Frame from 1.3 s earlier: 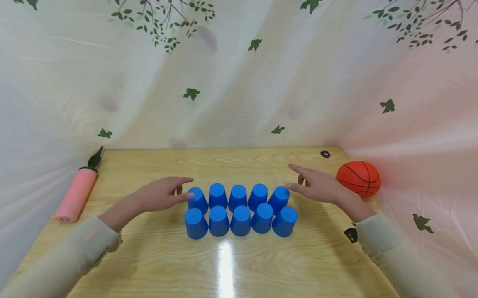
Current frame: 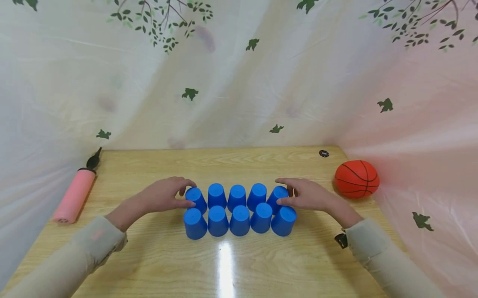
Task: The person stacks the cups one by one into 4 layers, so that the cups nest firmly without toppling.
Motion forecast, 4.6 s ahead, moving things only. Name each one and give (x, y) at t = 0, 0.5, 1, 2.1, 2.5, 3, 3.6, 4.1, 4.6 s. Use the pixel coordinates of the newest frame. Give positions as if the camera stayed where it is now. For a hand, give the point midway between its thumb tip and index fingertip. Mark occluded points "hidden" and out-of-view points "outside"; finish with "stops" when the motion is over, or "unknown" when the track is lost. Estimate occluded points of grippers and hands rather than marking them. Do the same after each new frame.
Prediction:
blue plastic cup: (196, 199) (195, 199) (195, 199) (214, 169) (227, 170) (232, 173) (237, 175) stops
left hand: (196, 197) (195, 198) (195, 196) (215, 164) (228, 164) (234, 168) (240, 172) stops

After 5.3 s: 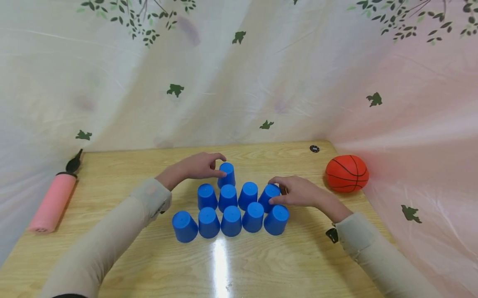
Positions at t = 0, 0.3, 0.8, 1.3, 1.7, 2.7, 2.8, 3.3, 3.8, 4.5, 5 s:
blue plastic cup: (269, 196) (269, 196) (269, 196) (269, 196) (269, 196) (270, 193) (270, 191) (266, 176) (259, 169) (250, 171) (246, 173)
left hand: (226, 169) (213, 169) (201, 180) (197, 189) (200, 194) (208, 195) stops
right hand: (269, 194) (269, 195) (269, 195) (269, 195) (269, 194) (271, 190) (272, 187) (266, 173) (258, 165) (249, 167) (245, 168)

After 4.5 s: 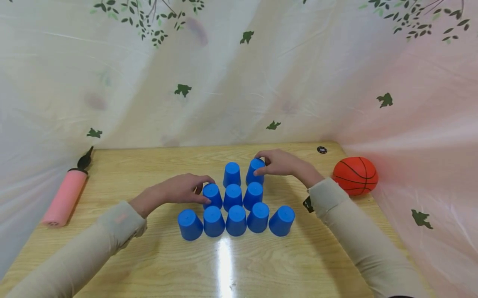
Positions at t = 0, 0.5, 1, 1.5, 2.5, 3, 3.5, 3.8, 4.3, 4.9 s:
blue plastic cup: (212, 195) (212, 195) (212, 195) (212, 194) (210, 194) (208, 190) (208, 186) (209, 181) (210, 178) (211, 177)
left hand: (213, 195) (213, 195) (213, 195) (213, 194) (211, 191) (210, 187) (210, 180) (211, 176) stops

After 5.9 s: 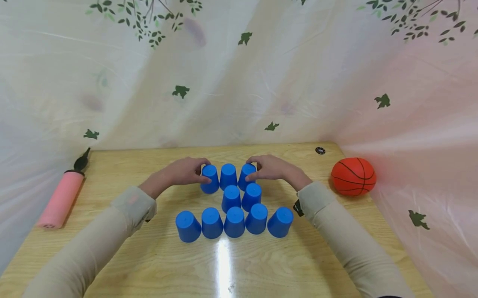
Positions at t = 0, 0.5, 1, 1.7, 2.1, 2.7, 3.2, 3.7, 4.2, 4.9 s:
blue plastic cup: (252, 195) (252, 195) (252, 195) (252, 195) (252, 195) (252, 195) (252, 195) (255, 194) (266, 189) (269, 182)
left hand: (212, 175) (211, 175) (211, 176) (211, 176) (208, 175) (203, 182) (218, 192) (228, 194) (231, 194) (232, 194)
right hand: (247, 172) (252, 167) (257, 182) (255, 188) (254, 190) (252, 193) (251, 194) (255, 191) (266, 183) (269, 176)

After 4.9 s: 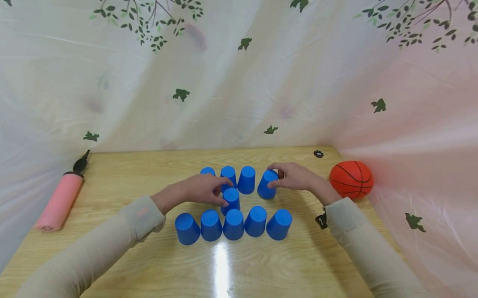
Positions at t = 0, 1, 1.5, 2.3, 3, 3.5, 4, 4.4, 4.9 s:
blue plastic cup: (231, 199) (231, 199) (231, 199) (231, 200) (229, 198) (221, 190) (214, 183) (212, 165) (213, 162)
left hand: (231, 196) (233, 197) (234, 197) (234, 198) (231, 193) (222, 184) (216, 178) (212, 160) (215, 156)
right hand: (268, 179) (266, 177) (266, 177) (266, 178) (266, 178) (272, 178) (280, 192) (279, 213) (279, 220)

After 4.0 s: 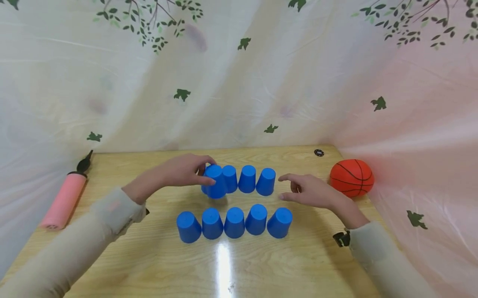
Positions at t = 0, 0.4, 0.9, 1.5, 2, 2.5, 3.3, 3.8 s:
blue plastic cup: (214, 181) (212, 164) (214, 161) (217, 160) stops
left hand: (216, 176) (212, 159) (215, 154) (218, 155) stops
right hand: (280, 190) (279, 211) (279, 218) stops

